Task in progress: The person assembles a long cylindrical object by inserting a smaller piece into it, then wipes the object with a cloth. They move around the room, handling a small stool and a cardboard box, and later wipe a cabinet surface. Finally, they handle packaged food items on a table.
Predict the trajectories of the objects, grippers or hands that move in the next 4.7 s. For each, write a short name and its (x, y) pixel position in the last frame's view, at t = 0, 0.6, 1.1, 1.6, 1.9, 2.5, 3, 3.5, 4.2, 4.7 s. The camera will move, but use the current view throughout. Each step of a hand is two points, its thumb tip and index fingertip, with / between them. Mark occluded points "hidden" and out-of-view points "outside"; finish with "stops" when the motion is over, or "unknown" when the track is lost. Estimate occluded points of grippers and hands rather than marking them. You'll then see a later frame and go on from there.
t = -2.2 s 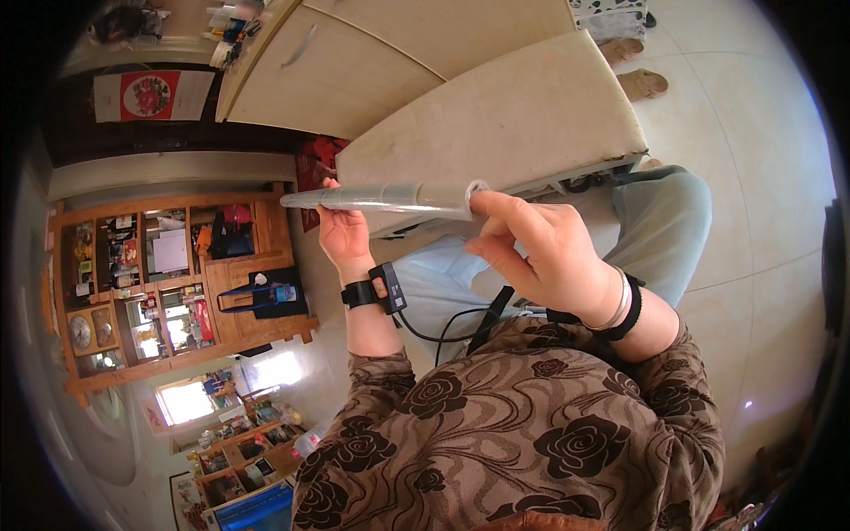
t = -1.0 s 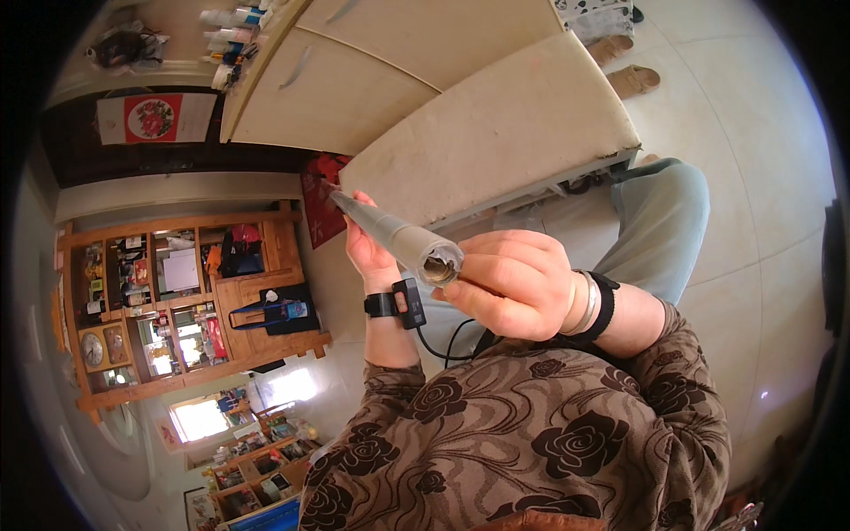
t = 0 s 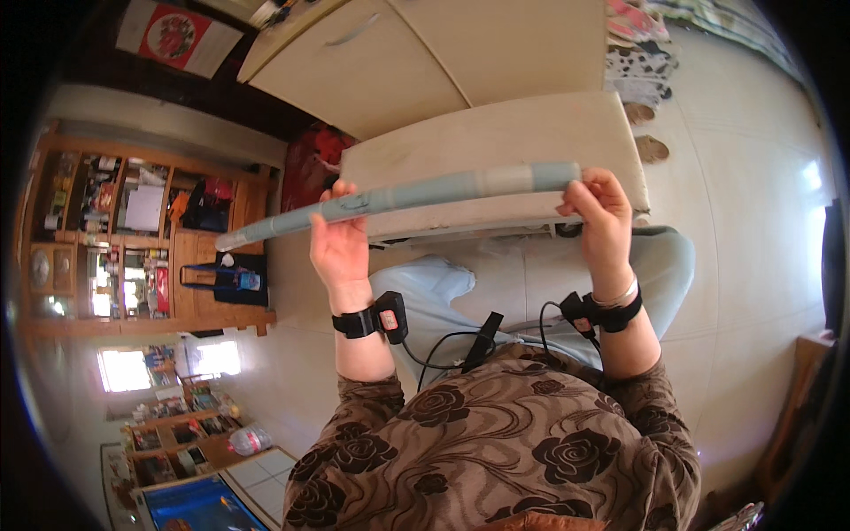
long light-blue patterned roll: (372, 202) (362, 205) (365, 211) (371, 212) (377, 213) (367, 215) (334, 213) (377, 234) (384, 243) (385, 235)
left hand: (317, 216)/(326, 191) (341, 209)/(330, 198) (342, 207)/(330, 202) (353, 216)/(334, 197) (347, 229)/(328, 200) (314, 232)/(309, 196) (340, 197)/(343, 197) (405, 226)/(409, 230) (408, 239)/(416, 241) (391, 229)/(411, 229)
right hand: (575, 187)/(578, 179) (579, 184)/(580, 195) (564, 195)/(567, 201) (562, 195)/(568, 200) (580, 182)/(583, 190) (558, 199)/(555, 209) (487, 279)/(477, 256) (469, 319)/(461, 312) (460, 315)/(452, 315) (469, 258)/(467, 264)

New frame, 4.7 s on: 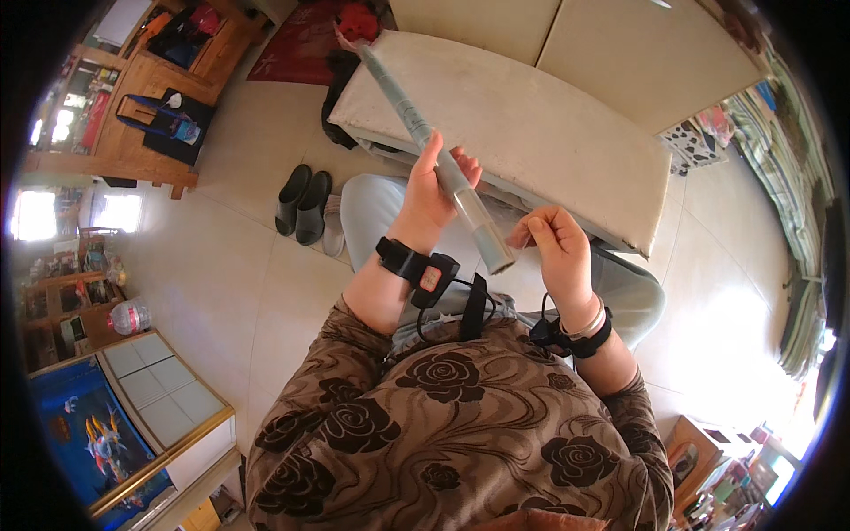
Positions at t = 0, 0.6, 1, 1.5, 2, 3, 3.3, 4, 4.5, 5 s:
long light-blue patterned roll: (425, 141) (426, 154) (429, 158) (490, 141) (454, 131) (480, 157) (475, 164) stops
scrap of clear plastic wrap: (515, 239) (545, 205) (601, 234) hidden hidden hidden hidden hidden hidden hidden
left hand: (439, 138)/(456, 149) (456, 159)/(459, 166) (466, 169)/(466, 170) (521, 159)/(527, 169) (480, 132)/(491, 142) (339, 110)/(329, 108) (335, 108)/(326, 108) (342, 112)/(328, 112) stops
right hand: (533, 220)/(525, 224) (572, 186)/(562, 190) (595, 192)/(590, 194) (559, 247)/(568, 228) (575, 195)/(574, 170) (592, 219)/(611, 201) (589, 222)/(594, 219) (595, 223)/(596, 226) (596, 221)/(596, 225) (598, 217)/(597, 222)

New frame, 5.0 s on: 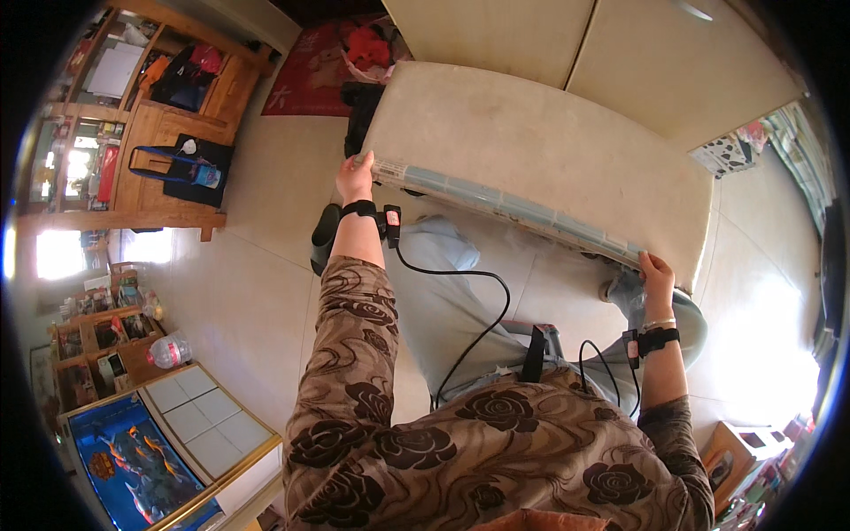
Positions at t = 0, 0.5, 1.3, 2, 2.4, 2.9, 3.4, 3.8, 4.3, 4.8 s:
long light-blue patterned roll: (511, 206) (502, 205) (490, 225) (436, 210) (479, 220) (522, 245) (471, 196) (465, 147) (641, 211) hidden
scrap of clear plastic wrap: hidden hidden hidden (610, 343) (627, 368) hidden hidden hidden hidden hidden
left hand: (370, 152)/(357, 156) (506, 211)/(517, 223) (475, 222)/(486, 194) (530, 272)/(505, 214) (475, 212)/(481, 194) (462, 205)/(493, 197) (535, 245)/(522, 218) (508, 168)/(492, 143) (684, 15)/(659, 0) unknown
right hand: (641, 253)/(640, 255) (644, 263)/(642, 263) (643, 336)/(647, 294) (632, 301)/(614, 287) (650, 345)/(637, 305) (625, 383)/(654, 325) (615, 331)/(648, 289) (583, 283)/(588, 259) (674, 325)/(675, 301) unknown

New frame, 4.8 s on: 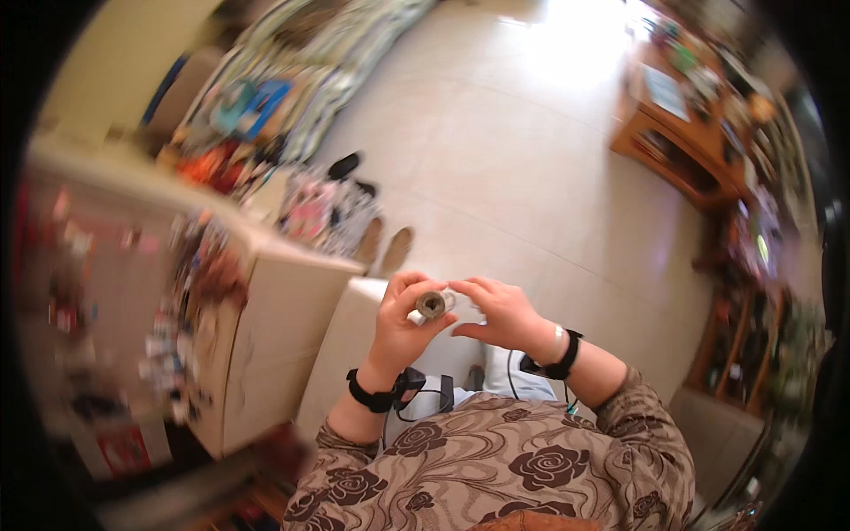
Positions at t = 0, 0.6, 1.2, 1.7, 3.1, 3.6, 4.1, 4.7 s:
long light-blue patterned roll: (430, 305) (621, 205) (717, 157) (671, 82) (678, 89) stops
left hand: (450, 317)/(439, 284) (602, 203)/(608, 223) (714, 187)/(705, 186) (677, 102)/(671, 103) (671, 115)/(662, 103) (688, 94)/(684, 94) stops
right hand: (458, 327)/(453, 286) (624, 260)/(631, 241) (720, 232)/(712, 240) (700, 135)/(697, 145) (705, 128)/(702, 127) (703, 130)/(700, 134) (702, 126)/(701, 125) (715, 126)/(716, 126)

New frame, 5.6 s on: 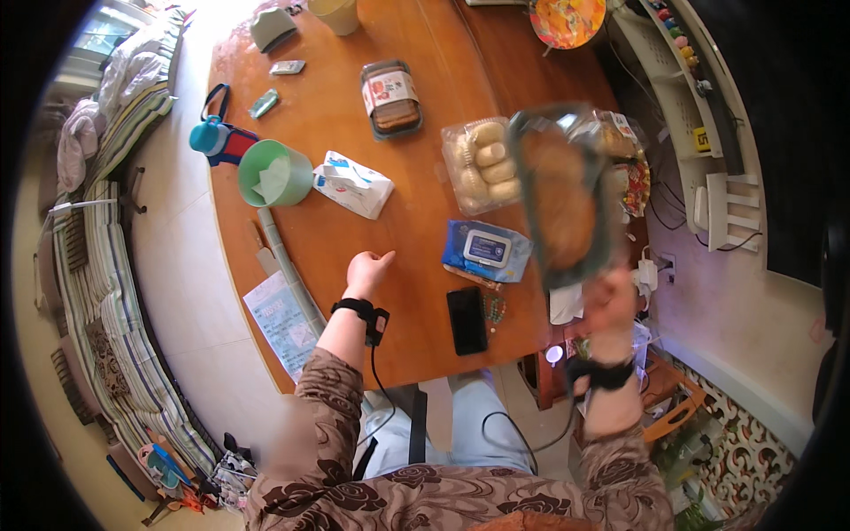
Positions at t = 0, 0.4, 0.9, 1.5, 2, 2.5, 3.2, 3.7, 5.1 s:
scrap of clear plastic wrap: (525, 254) (572, 199) (547, 162) (538, 269) hidden hidden hidden hidden hidden
clear-lidded green tray of large brown cookies: (563, 195) (560, 113) (536, 102) (546, 198) (630, 183) (644, 183) stops
small white roll: (589, 239) (589, 239) (589, 239) (589, 239) (589, 239) (594, 230) (614, 217) stops
blue pack of wet wipes: (486, 250) (486, 250) (486, 250) (486, 250) (486, 250) (486, 250) (486, 250) (474, 255) (516, 243)
clear clamshell box of pale buns: (481, 165) (481, 165) (481, 165) (481, 165) (481, 165) (481, 165) (481, 165) (481, 165) (575, 222)
left hand: (394, 254)/(383, 265) (383, 254)/(384, 272) (385, 259)/(384, 276) (380, 258)/(379, 274) (381, 255)/(379, 272) (381, 255)/(379, 271) (381, 255)/(379, 272) (382, 253)/(386, 270) (512, 211)/(527, 215)
right hand: (593, 271)/(595, 260) (593, 154)/(598, 157) (561, 130)/(564, 133) (564, 244)/(567, 238) (618, 196)/(613, 195) (595, 225)/(595, 233) (610, 211)/(598, 222) (491, 258)/(503, 251) (599, 228)/(572, 226)

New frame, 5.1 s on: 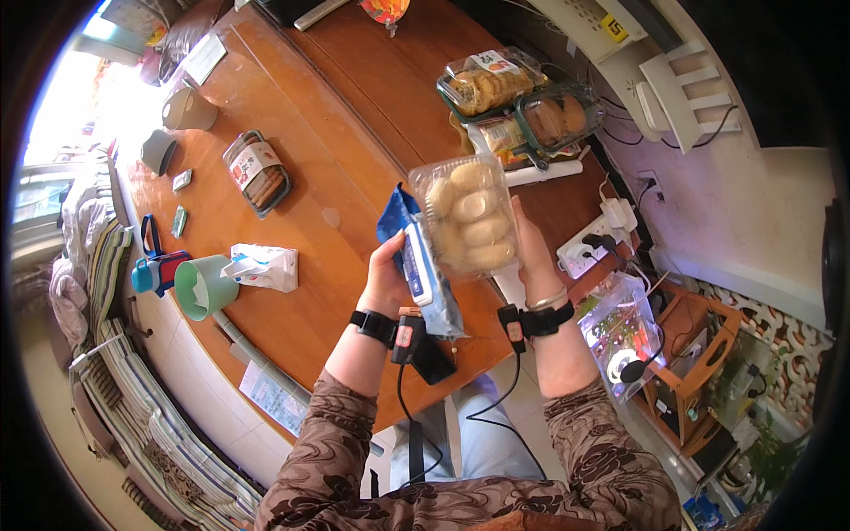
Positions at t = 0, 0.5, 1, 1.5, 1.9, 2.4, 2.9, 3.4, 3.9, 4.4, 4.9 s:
scrap of clear plastic wrap: hidden hidden hidden hidden hidden hidden hidden hidden hidden (434, 309) (422, 335)
clear-lidded green tray of large brown cookies: (558, 118) (558, 118) (558, 118) (558, 118) (558, 118) (575, 92) (569, 93) (563, 94) (555, 95) (386, 256) (389, 242)
blue pack of wet wipes: (420, 263) (475, 280) (515, 222) (541, 219) (575, 203) (548, 215) (574, 111) (565, 106) (519, 179) (361, 346) (327, 418)
clear clamshell box of pale buns: (465, 215) (537, 260) (577, 203) (580, 191) (560, 206) stops
left hand: (395, 234)/(417, 229) (478, 243)/(495, 227) (528, 195)/(535, 200) (537, 188)/(547, 191) (565, 177)/(576, 179) (542, 191)/(548, 183) (560, 77)/(570, 85) (559, 70)/(565, 79) (493, 144)/(513, 146) (319, 335)/(347, 310) (290, 410)/(303, 394)
right hand: (515, 199)/(487, 209) (546, 276)/(557, 255) (561, 244)/(559, 239) (589, 165)/(596, 171) (582, 165)/(586, 191) (584, 81)/(601, 95) (591, 89)/(581, 87) (576, 103)/(563, 99) (586, 168)/(593, 129) (427, 274)/(435, 239) (420, 289)/(436, 276)

